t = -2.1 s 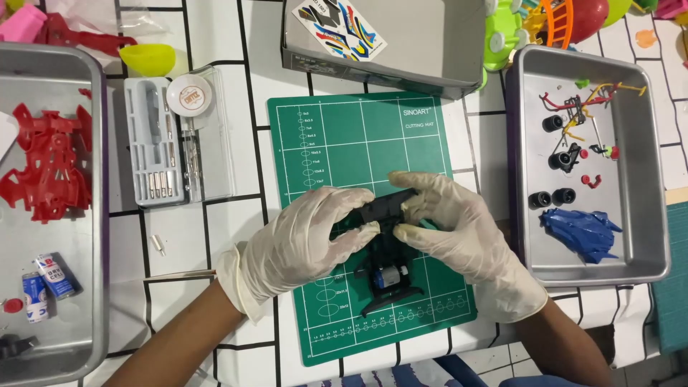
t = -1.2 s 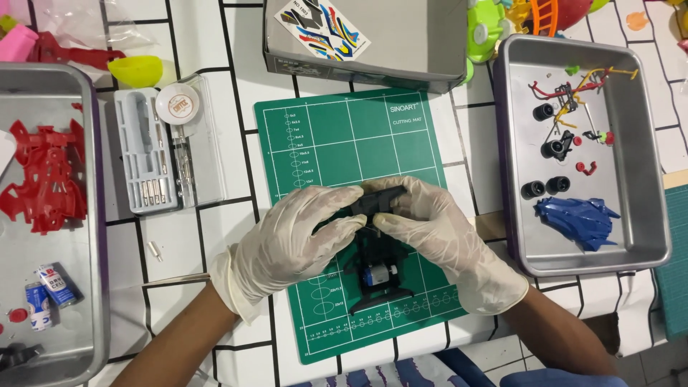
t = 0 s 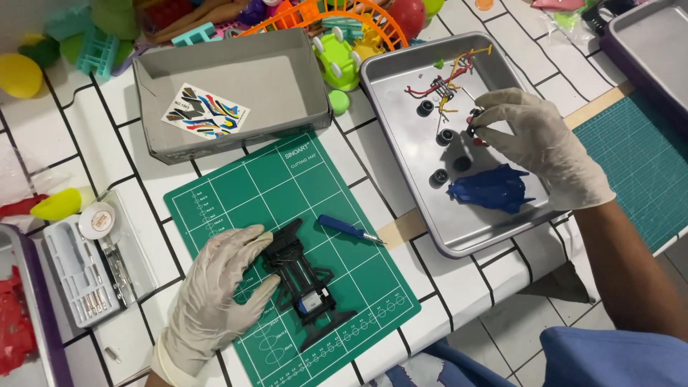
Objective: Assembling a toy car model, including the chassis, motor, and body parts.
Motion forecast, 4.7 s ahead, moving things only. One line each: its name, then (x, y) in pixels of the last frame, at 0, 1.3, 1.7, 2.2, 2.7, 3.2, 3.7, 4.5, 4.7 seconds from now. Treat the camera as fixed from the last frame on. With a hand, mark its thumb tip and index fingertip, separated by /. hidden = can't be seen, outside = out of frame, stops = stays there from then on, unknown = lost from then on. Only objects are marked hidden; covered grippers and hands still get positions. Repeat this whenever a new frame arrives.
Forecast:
small black plastic gear cover: (474, 121) (306, 265) (270, 250) (265, 245) (280, 235) (280, 235) (277, 237) (276, 247) (278, 246)
left hand: (277, 274)/(261, 235) (308, 284)/(306, 269) (240, 253)/(238, 243) (265, 267)/(247, 239) (277, 258)/(280, 236) (268, 256)/(280, 235) (272, 249)/(284, 239) (263, 257)/(248, 287) (266, 258)/(254, 287)
right hand: (481, 132)/(476, 127) (329, 262)/(324, 253) (286, 254)/(281, 249) (286, 250)/(282, 248) (295, 242)/(293, 233) (289, 248)/(291, 234) (288, 245)/(289, 236) (305, 254)/(300, 237) (300, 252)/(297, 241)

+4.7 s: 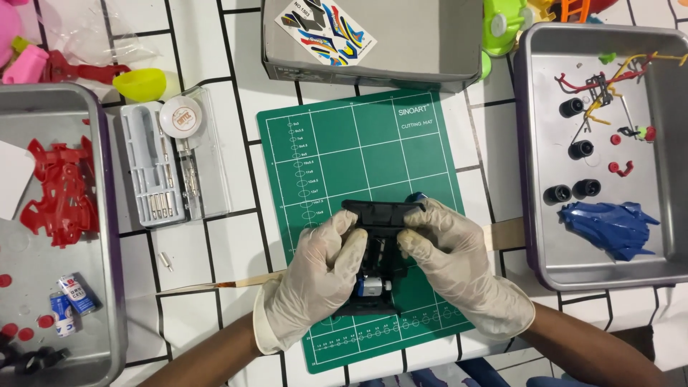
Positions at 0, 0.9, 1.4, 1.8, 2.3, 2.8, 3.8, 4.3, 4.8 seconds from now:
black toy car chassis with motor: (376, 256) (376, 265) (384, 274) (389, 274) (386, 269) (378, 251) (356, 243) (356, 243) (370, 268)
small black plastic gear cover: (382, 224) (386, 233) (392, 247) (395, 252) (388, 233) hidden hidden hidden hidden
black and metal battery terminal piece: (599, 89) (599, 89) (599, 89) (599, 89) (599, 89) (599, 89) (602, 92) (488, 166) (363, 246)
left hand: (361, 231)/(342, 259) (363, 233)/(332, 262) (378, 258)/(378, 260) (373, 259)/(351, 276) (371, 250)/(348, 270) (351, 226)/(348, 237) (319, 182)/(307, 172) (329, 193)/(326, 180) (340, 227)/(369, 190)
right hand: (403, 238)/(402, 224) (422, 244)/(405, 241) (408, 256)/(416, 253) (414, 258)/(412, 247) (408, 249)/(433, 260) (418, 244)/(403, 214) (625, 111)/(625, 111) (636, 85)/(647, 75) (372, 255)/(362, 248)

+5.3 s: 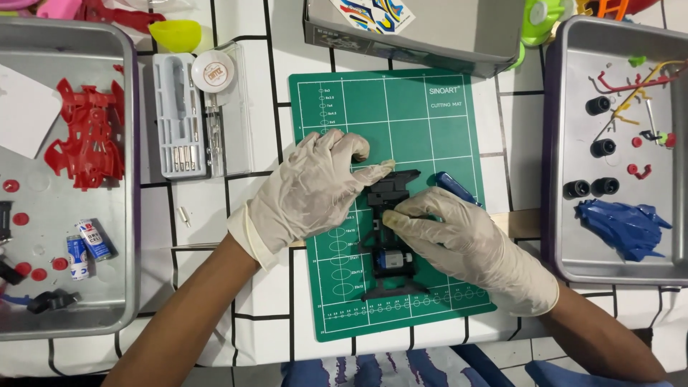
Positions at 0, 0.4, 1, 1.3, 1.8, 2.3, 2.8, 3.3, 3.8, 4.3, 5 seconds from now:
black toy car chassis with motor: (388, 236) (388, 236) (394, 236) (399, 234) (398, 233) (404, 231) (406, 232) (376, 190) (390, 243) (413, 247) (451, 240)
black and metal battery terminal piece: (383, 221) (381, 219) (385, 219) (391, 218) (401, 214) hidden hidden hidden hidden hidden hidden
blue toy car body shell: (623, 228) (623, 228) (623, 228) (623, 228) (623, 228) (623, 228) (623, 228) (633, 224) (658, 226) stops
left hand: (366, 186)/(365, 158) (372, 185)/(367, 159) (366, 181)/(361, 157) (365, 184)/(360, 159) (350, 177)/(369, 162) (374, 190)/(387, 160) (376, 180)/(383, 167) (336, 162)/(319, 146) (357, 282)/(318, 277) (370, 279)/(322, 275) (587, 103)/(578, 89)
right hand: (402, 223)/(390, 222) (400, 221)/(385, 219) (413, 226)/(395, 221) (414, 224)/(395, 213) (430, 214)/(405, 216) (437, 207)/(414, 195) (648, 225)/(660, 174) (632, 255)/(651, 202) (667, 172)/(675, 162) (675, 118)/(667, 117) outside

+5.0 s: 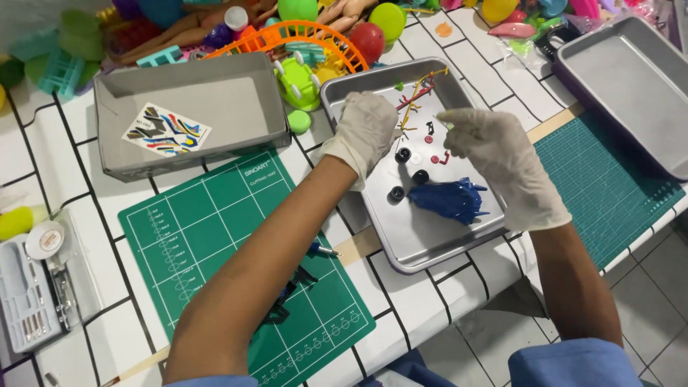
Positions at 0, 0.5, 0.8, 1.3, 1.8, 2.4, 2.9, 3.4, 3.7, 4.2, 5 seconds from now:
black toy wheel: hidden hidden hidden (261, 285) (251, 299) (260, 315) (260, 318) (270, 321) (270, 322) (212, 328) (272, 300)
thin metal axle rod: hidden (460, 171) (426, 197) (360, 250) (277, 316) (284, 330) (286, 331) (285, 329) (285, 330) (295, 331) (311, 334)
left hand: (392, 126)/(379, 119) (395, 137)/(386, 131) (406, 145)/(398, 132) (265, 292)/(272, 270) (251, 304)/(261, 284) (265, 328)/(257, 306) (261, 329)/(260, 306) (274, 330)/(266, 300) (277, 331)/(268, 311) (235, 323)/(233, 305) (289, 307)/(274, 300)
right hand: (448, 139)/(438, 119) (471, 178)/(455, 178) (455, 215)/(438, 217) (301, 337)/(290, 345) (287, 328)/(276, 329) (293, 336)/(279, 331) (293, 337)/(283, 340) (289, 334)/(285, 357) (287, 332)/(288, 358) (280, 345)/(258, 352) (328, 356)/(334, 300)

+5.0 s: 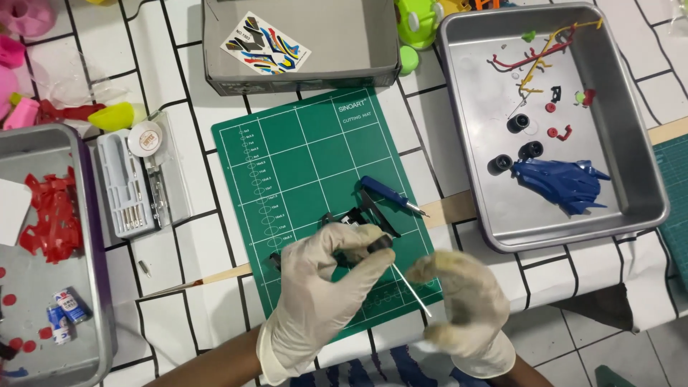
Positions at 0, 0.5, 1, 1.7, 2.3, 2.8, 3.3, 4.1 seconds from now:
black toy wheel: (380, 246) (416, 302) (384, 281) (447, 290) (502, 299) (527, 189) (538, 197) (547, 194)
thin metal axle rod: (412, 290) (412, 293) (413, 294) (418, 249) hidden hidden hidden hidden
left hand: (392, 258)/(378, 247) (416, 286)/(402, 304) (391, 288)/(383, 293) (415, 328)/(422, 296) (435, 349)/(432, 335) (464, 376)/(469, 355) (465, 369)/(469, 349) (451, 371)/(456, 344)
right hand: (420, 315)/(437, 261) (446, 323)/(495, 276) (451, 313)/(443, 302) (428, 332)/(436, 270) (498, 312)/(485, 285) (532, 183)/(516, 196) (544, 195)/(526, 199) (552, 193)/(530, 197)

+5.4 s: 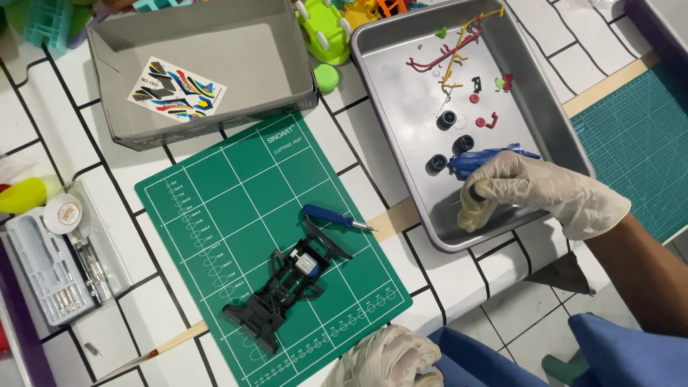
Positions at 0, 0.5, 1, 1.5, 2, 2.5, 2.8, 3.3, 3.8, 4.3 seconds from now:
black toy car chassis with motor: (286, 283) (286, 283) (296, 269) (272, 264) (277, 267) (292, 273) (294, 271) (287, 277) (288, 287) (288, 287)
black toy wheel: (477, 192) (430, 247) (383, 301) (360, 276) (349, 273) (344, 269) (338, 266) stops
thin metal axle rod: hidden hidden (355, 270) (329, 258) (313, 255) (318, 260) (317, 256) (311, 255) (316, 259) (316, 259)
left hand: outside/(400, 366) outside/(396, 362) (329, 289)/(261, 233) (309, 268)/(264, 246) (313, 272)/(264, 240) (328, 280)/(267, 252) (336, 285)/(267, 248) (315, 281)/(259, 244) (298, 357)/(237, 220) (283, 362)/(199, 258)
right hand: (479, 189)/(468, 212) (560, 214)/(519, 226) (379, 304)/(356, 294) (348, 283)/(340, 264) (338, 281)/(333, 258) (330, 277)/(333, 253) (332, 274)/(328, 250) (328, 275)/(333, 246) (522, 119)/(512, 110) (500, 86)/(495, 62)

